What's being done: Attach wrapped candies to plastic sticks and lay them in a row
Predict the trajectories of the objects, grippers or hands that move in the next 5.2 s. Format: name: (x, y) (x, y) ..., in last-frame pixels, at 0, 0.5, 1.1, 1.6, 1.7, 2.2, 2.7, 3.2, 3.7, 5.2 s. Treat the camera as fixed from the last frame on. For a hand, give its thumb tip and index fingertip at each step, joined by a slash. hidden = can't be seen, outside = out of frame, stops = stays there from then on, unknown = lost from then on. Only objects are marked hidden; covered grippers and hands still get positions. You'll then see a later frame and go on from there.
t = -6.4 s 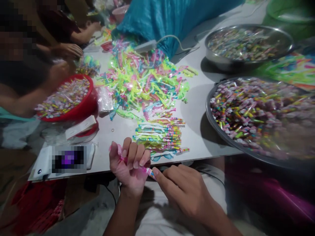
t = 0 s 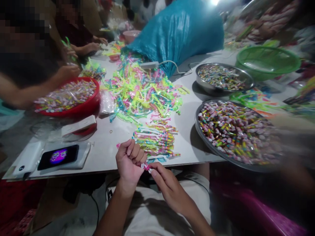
pink plastic stick: (132, 157) (134, 159) (151, 126) hidden hidden hidden hidden hidden hidden hidden
wrapped candy: (152, 172) (151, 171) (166, 127) hidden hidden hidden hidden hidden hidden hidden
green plastic stick: hidden hidden (124, 117) (120, 116) (118, 118) (147, 157) (149, 164) (149, 164) (152, 173) (146, 159)
wrapped candy: hidden hidden hidden hidden hidden (175, 161) (168, 169) (164, 168) (166, 171) (170, 159)
left hand: (132, 141)/(128, 154) (132, 143)/(129, 158) (122, 119)/(123, 118) (124, 118)/(123, 117) (125, 120)/(123, 119) (154, 158)/(159, 156) (155, 167)/(161, 167) (157, 166)/(154, 174) (157, 174)/(154, 183) (143, 164)/(148, 157)
right hand: (152, 171)/(146, 171) (151, 173)/(145, 172) (166, 133)/(164, 133) (208, 127)/(206, 130) (211, 130)/(215, 134) (183, 166)/(173, 155) (171, 176)/(160, 167) (175, 172)/(160, 167) (174, 174)/(161, 169) (170, 162)/(166, 158)

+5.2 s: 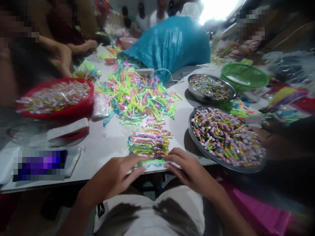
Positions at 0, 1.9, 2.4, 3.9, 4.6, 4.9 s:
green plastic stick: (144, 164) hidden (151, 161) (150, 178) (154, 185) (154, 179)
wrapped candy: (167, 163) hidden (173, 165) (163, 182) (165, 181) (166, 181)

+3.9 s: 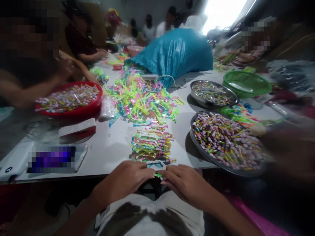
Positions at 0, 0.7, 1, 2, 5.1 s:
green plastic stick: (152, 174) (155, 180) (156, 175) (152, 172) hidden
wrapped candy: (164, 178) (166, 177) (167, 177) (165, 169) hidden
left hand: (150, 177)/(152, 180) (149, 178)/(152, 183) (153, 175)/(153, 175) (159, 172)/(158, 181) (99, 129)/(103, 127)
right hand: (164, 182)/(162, 178) (165, 186)/(158, 178) (167, 178)/(161, 172) (169, 174)/(161, 170) unknown

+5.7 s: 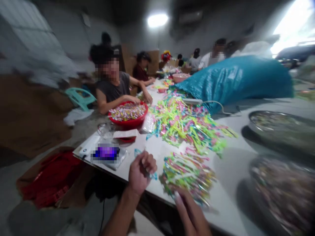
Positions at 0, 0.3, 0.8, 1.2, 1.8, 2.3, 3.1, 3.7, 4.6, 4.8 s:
blue plastic stick: (146, 165) (150, 174) (153, 180) (157, 186) (164, 191) (171, 193) hidden hidden hidden hidden
wrapped candy: hidden (170, 195) (170, 203) (174, 207) (188, 223) (193, 218) hidden hidden hidden hidden
left hand: (147, 154)/(144, 166) (149, 158)/(143, 174) (153, 163)/(147, 178) (156, 168)/(152, 183) (162, 171)/(156, 189) (148, 176)/(151, 182) (177, 176)/(178, 159) (191, 210)/(191, 187) (202, 156)/(195, 153) (203, 158)/(195, 153)
right hand: (179, 201)/(174, 188) (170, 196)/(163, 191) (169, 203)/(164, 197) (175, 206)/(170, 206) (185, 226)/(179, 221) (192, 218)/(187, 211) (207, 181)/(204, 169) (219, 184)/(209, 171) (286, 202)/(285, 200) (286, 194)/(290, 199)

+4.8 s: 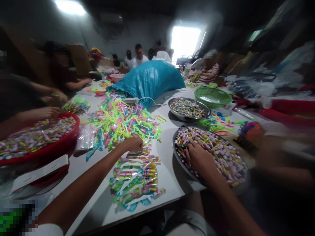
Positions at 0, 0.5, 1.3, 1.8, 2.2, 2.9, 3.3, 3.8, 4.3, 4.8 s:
pink plastic stick: (141, 147) (133, 140) (83, 164) (109, 177) (109, 185) (135, 159) stops
wrapped candy: hidden (197, 155) (123, 194) (128, 194) (127, 200) (147, 164) (145, 157) hidden hidden hidden
left hand: (145, 150)/(140, 148) (134, 144)/(132, 143) (79, 171)/(85, 164) (99, 169)/(104, 173) (100, 176)/(103, 185) (89, 148)/(99, 146) (134, 188)/(127, 164) (131, 190)/(128, 169) (147, 219)/(154, 211) (142, 209)/(148, 204)
right hand: (187, 150)/(189, 151) (200, 165)/(199, 167) (126, 205)/(124, 204) (128, 196)/(123, 187) (126, 203)/(120, 202) (146, 169)/(144, 167) (142, 167)/(139, 160) (146, 170)/(143, 165) (148, 180)/(146, 173) (186, 163)/(184, 159)

